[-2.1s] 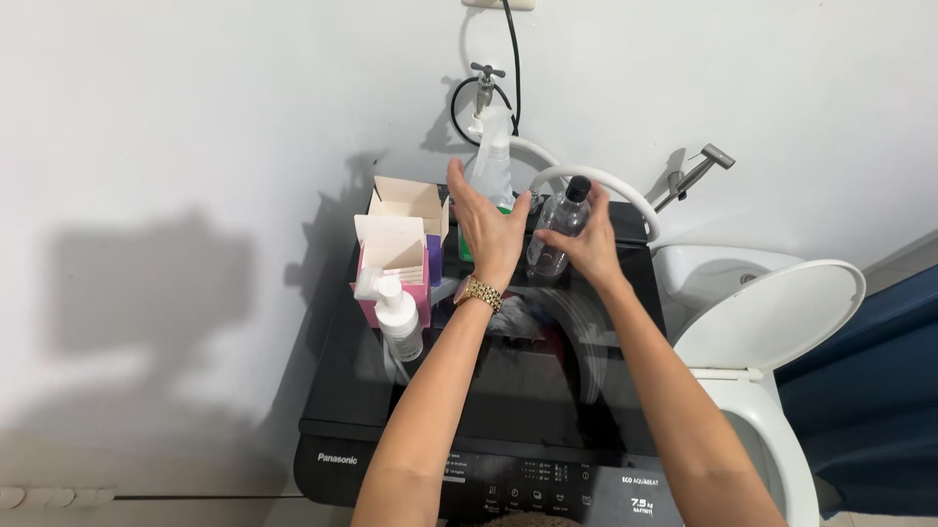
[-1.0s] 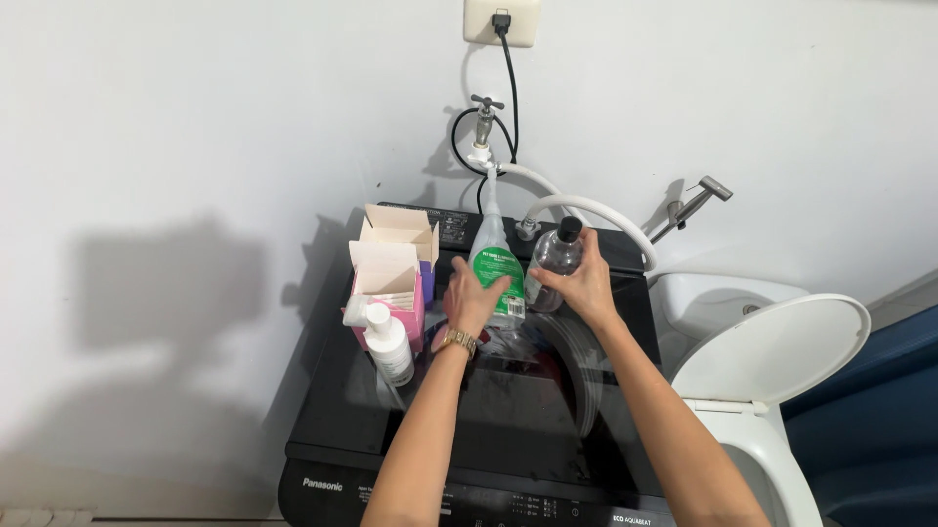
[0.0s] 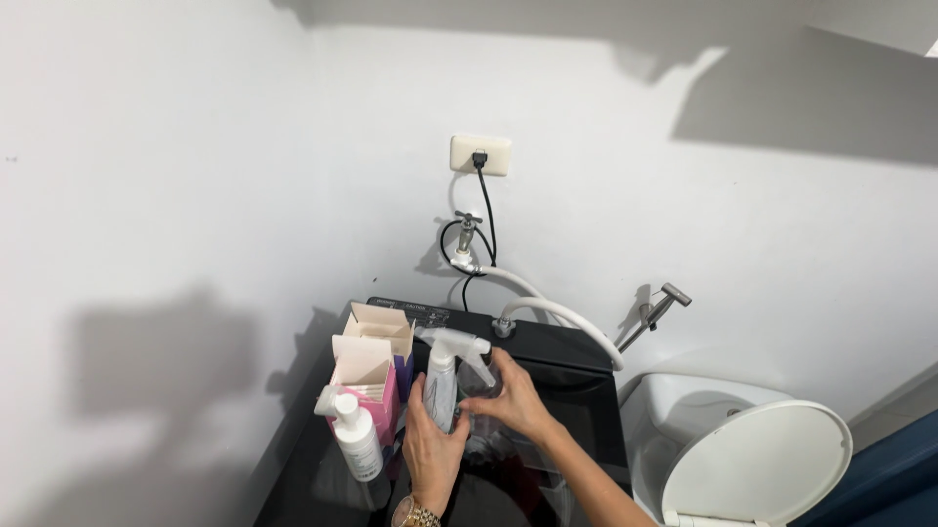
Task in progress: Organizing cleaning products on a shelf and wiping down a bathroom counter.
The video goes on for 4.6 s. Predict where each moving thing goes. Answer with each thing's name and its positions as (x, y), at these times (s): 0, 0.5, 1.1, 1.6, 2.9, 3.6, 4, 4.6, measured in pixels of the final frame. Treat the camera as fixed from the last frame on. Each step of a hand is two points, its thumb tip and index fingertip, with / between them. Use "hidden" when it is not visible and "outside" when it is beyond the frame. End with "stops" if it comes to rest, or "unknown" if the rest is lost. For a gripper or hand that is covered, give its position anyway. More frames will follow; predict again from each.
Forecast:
spray bottle with green label: (443, 386) (453, 380) (465, 367) (473, 351) outside outside outside outside
clear bottle with black cap: (478, 388) (487, 410) (492, 399) (509, 375) (603, 133) outside outside outside
left hand: (466, 409)/(418, 377) (455, 384)/(430, 329) (464, 366)/(455, 330) (494, 325)/(483, 284) outside outside outside outside
right hand: (458, 408)/(477, 352) (466, 397)/(472, 368) (470, 387)/(474, 370) (495, 352)/(505, 323) (588, 90)/(616, 59) outside outside outside

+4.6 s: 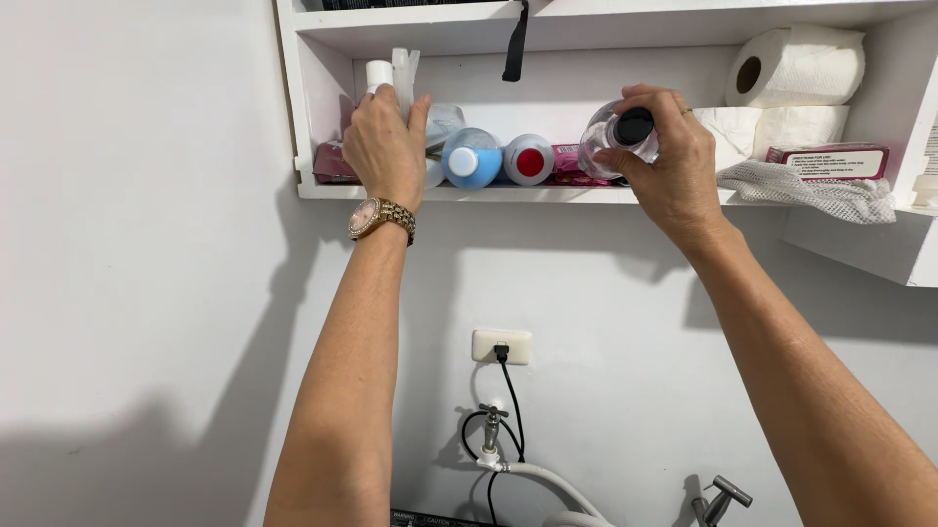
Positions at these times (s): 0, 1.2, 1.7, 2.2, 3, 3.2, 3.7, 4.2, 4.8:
clear bottle with black cap: (616, 139) (624, 137) (630, 130) (653, 97) (601, 111) (577, 112) (527, 100) stops
left hand: (428, 99)/(399, 114) (454, 130)/(408, 110) (461, 118)/(398, 69) (549, 99)/(496, 10) (591, 152)/(619, 63) (564, 146)/(587, 65) (529, 115)/(519, 70) (513, 102)/(513, 91) (508, 104)/(521, 59)
right hand: (595, 154)/(622, 110) (605, 149)/(631, 106) (613, 143)/(638, 103) (635, 99)/(672, 55) (589, 140)/(597, 79) (574, 135)/(575, 81) (560, 167)/(562, 101) (569, 204)/(568, 146) (573, 229)/(575, 161)

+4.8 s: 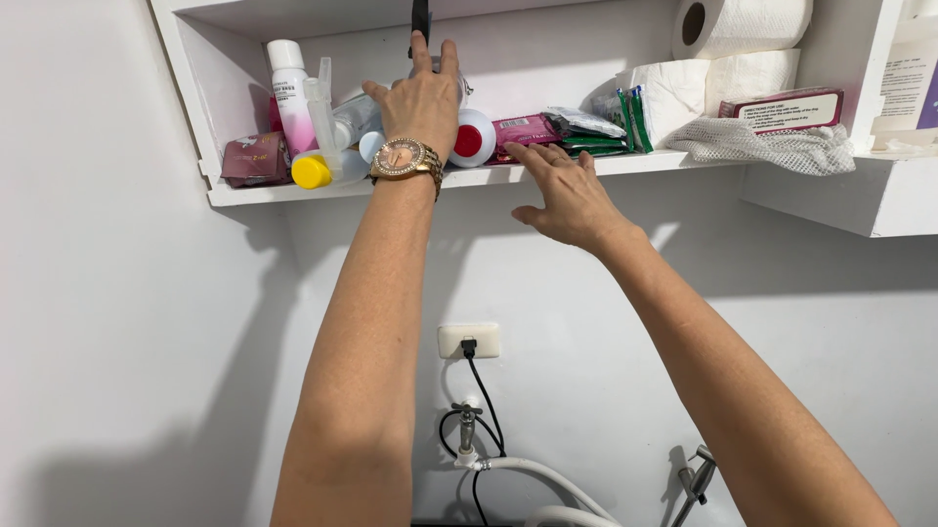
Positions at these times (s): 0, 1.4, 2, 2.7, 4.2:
clear bottle with black cap: (448, 85) (440, 112) (440, 112) hidden hidden
left hand: (434, 91)/(441, 40) (562, 176)/(576, 104) (543, 235)/(565, 176) outside/(564, 456) unknown
right hand: (518, 218)/(511, 145) (558, 197)/(609, 129) (585, 217)/(608, 137) outside/(575, 447) unknown

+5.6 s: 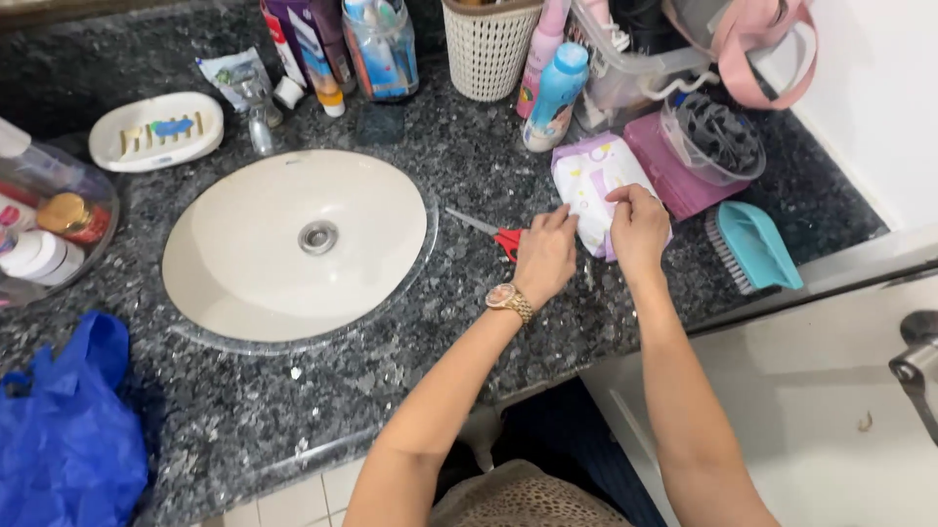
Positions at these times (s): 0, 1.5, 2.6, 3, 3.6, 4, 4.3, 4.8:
red-handled scissors: (495, 234) (495, 234) (495, 234) (495, 234) (496, 302) (507, 287) (482, 346) (506, 414)
purple and white wipes pack: (601, 190) (592, 249) (586, 254) (570, 254) (542, 258) stops
white wet wipe: hidden hidden (609, 227) (616, 221) (556, 268) (554, 351) (512, 329) outside
left hand: (567, 245)/(574, 219) (581, 229)/(583, 225) (578, 234)/(582, 221) (596, 236)/(597, 216) (523, 258)/(533, 254) (508, 315)/(501, 293) (492, 369)/(472, 361) (519, 435)/(505, 443)
right hand: (623, 207)/(610, 200) (597, 243)/(598, 238) (602, 239)/(602, 239) (641, 195)/(637, 195) (558, 243)/(551, 222) (545, 390)/(531, 337) (502, 365)/(493, 335) outside

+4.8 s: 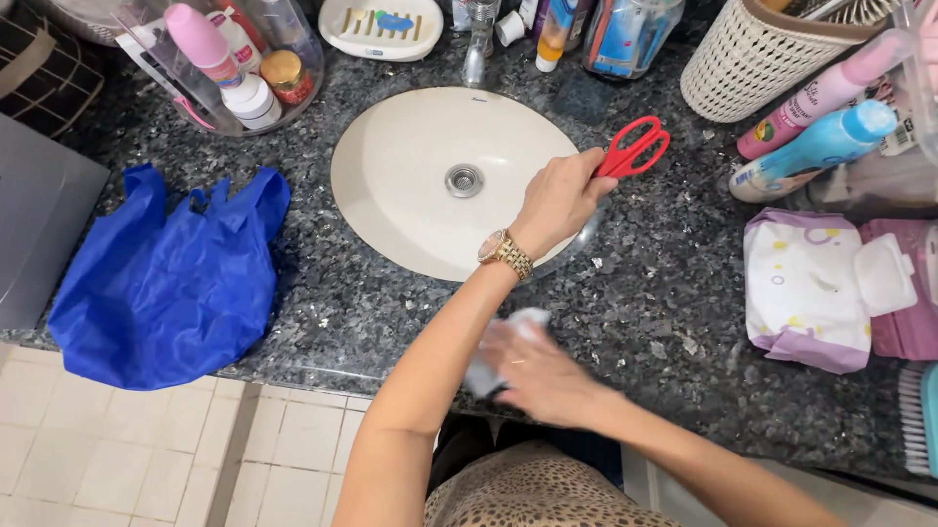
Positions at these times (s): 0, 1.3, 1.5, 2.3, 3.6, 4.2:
red-handled scissors: (619, 158) hidden outside hidden hidden hidden
white wet wipe: (503, 351) outside outside (463, 49) (279, 273) (374, 402)
right hand: (501, 391)/(487, 342) outside outside (457, 82)/(450, 44) (285, 272)/(269, 285) (354, 418)/(372, 407)

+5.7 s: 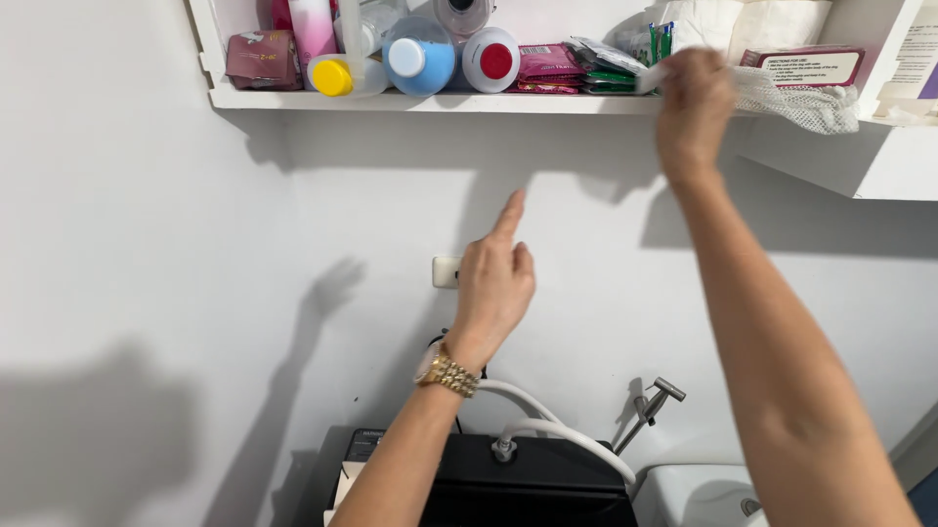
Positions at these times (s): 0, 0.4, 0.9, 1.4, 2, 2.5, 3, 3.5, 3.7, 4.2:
white wet wipe: (655, 76) (514, 99) (514, 96) (634, 92) (629, 63) (667, 53) (698, 45) (687, 51) stops
green and white detergent sachet: (605, 56) (605, 56) (605, 56) (605, 56) (605, 56) (605, 56) (605, 56) (647, 45) stops
left hand: (517, 253)/(513, 194) (483, 251)/(486, 218) (462, 223)/(458, 177) (548, 196)/(545, 151) (627, 63)/(598, 34) (709, 77)/(650, 17) (612, 121)/(616, 83) (592, 88)/(592, 71) (582, 66)/(584, 63) (593, 76)/(599, 40)
right hand: (667, 83)/(656, 77) (533, 115)/(510, 104) (535, 117)/(515, 105) (651, 104)/(641, 84) (645, 83)/(625, 59) (695, 82)/(659, 57) (686, 45)/(703, 48) (670, 54)/(701, 50) (671, 46)/(696, 51) (647, 65)/(699, 29)

